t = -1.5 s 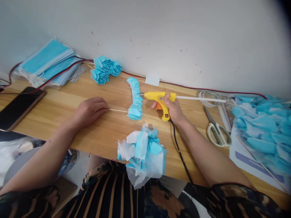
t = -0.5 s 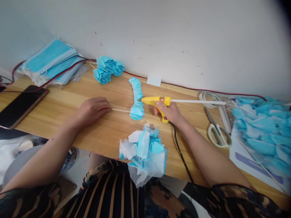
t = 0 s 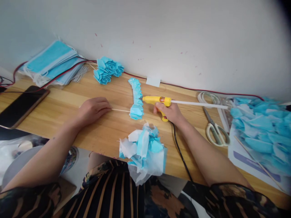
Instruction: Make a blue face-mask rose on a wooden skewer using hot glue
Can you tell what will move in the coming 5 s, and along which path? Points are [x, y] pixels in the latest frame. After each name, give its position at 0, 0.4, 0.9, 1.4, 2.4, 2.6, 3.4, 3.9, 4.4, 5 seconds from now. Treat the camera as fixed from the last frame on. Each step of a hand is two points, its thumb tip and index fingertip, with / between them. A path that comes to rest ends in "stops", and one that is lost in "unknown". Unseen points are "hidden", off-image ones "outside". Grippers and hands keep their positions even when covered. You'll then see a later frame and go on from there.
yellow hot glue gun: [159, 102] [158, 100] [157, 100] [156, 100] [155, 96] [154, 95] [157, 96] [160, 95] stops
right hand: [154, 102]/[155, 112] [157, 97]/[154, 109] [155, 97]/[154, 110] [152, 97]/[154, 111] [154, 91]/[152, 105] [153, 91]/[152, 106] [153, 93]/[151, 102] [161, 90]/[154, 99] stops

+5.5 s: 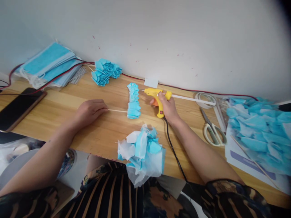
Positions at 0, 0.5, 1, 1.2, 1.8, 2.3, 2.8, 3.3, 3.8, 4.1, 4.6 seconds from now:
yellow hot glue gun: [158, 96] [158, 96] [159, 96] [157, 98] [153, 102] [153, 102] [155, 101] [153, 100] [151, 100] [151, 100] [153, 98]
right hand: [159, 90]/[152, 100] [159, 90]/[152, 100] [160, 92]/[151, 100] [158, 95]/[151, 104] [150, 100]/[150, 112] [149, 100]/[151, 112] [151, 99]/[150, 109] [149, 96]/[150, 110] [146, 97]/[150, 111] [144, 100]/[151, 111] [150, 93]/[148, 105]

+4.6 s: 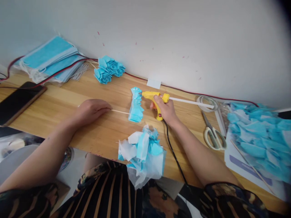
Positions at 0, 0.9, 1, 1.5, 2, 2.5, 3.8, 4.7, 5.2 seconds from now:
right hand: [154, 94]/[151, 106] [152, 94]/[152, 108] [152, 94]/[152, 107] [155, 94]/[152, 107] [160, 93]/[155, 103] [161, 93]/[154, 105] [160, 94]/[155, 106] [157, 95]/[154, 106] [153, 97]/[154, 109]

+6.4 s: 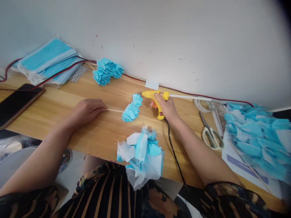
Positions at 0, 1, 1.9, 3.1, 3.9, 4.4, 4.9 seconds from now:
yellow hot glue gun: [156, 98] [152, 98] [154, 97] [155, 98] [161, 122] [151, 123] [147, 124]
blue mask rose on wooden skewer: [130, 112] [131, 112] [131, 112] [131, 111] [134, 109] stops
right hand: [155, 92]/[152, 104] [147, 93]/[149, 107] [149, 93]/[152, 106] [149, 97]/[154, 109] [161, 121]/[157, 128] [145, 129]/[141, 125] [141, 131]/[138, 120]

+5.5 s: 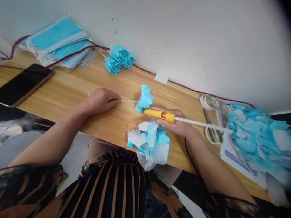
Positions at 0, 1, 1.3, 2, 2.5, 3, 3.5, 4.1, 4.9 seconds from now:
yellow hot glue gun: [159, 115] [202, 115] [201, 118] [244, 124] [216, 143] [197, 126] [197, 127] [200, 125] [200, 125]
right hand: [155, 121]/[151, 110] [201, 114]/[197, 114] [203, 115]/[200, 115] [239, 129]/[244, 130] [212, 147]/[213, 145] [205, 146]/[205, 137] [203, 146]/[201, 139] [210, 137]/[205, 130] [144, 109]/[147, 110]

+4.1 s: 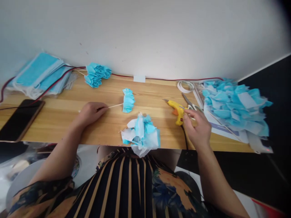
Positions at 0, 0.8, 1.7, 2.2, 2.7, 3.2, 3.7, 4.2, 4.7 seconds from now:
right hand: [185, 116]/[182, 111] [131, 110]/[134, 109] [133, 104]/[135, 107] [129, 107]/[131, 100] [127, 106]/[121, 89] [127, 104]/[125, 84] [156, 96]/[155, 86] [144, 90]/[140, 89] [136, 89]/[133, 91]

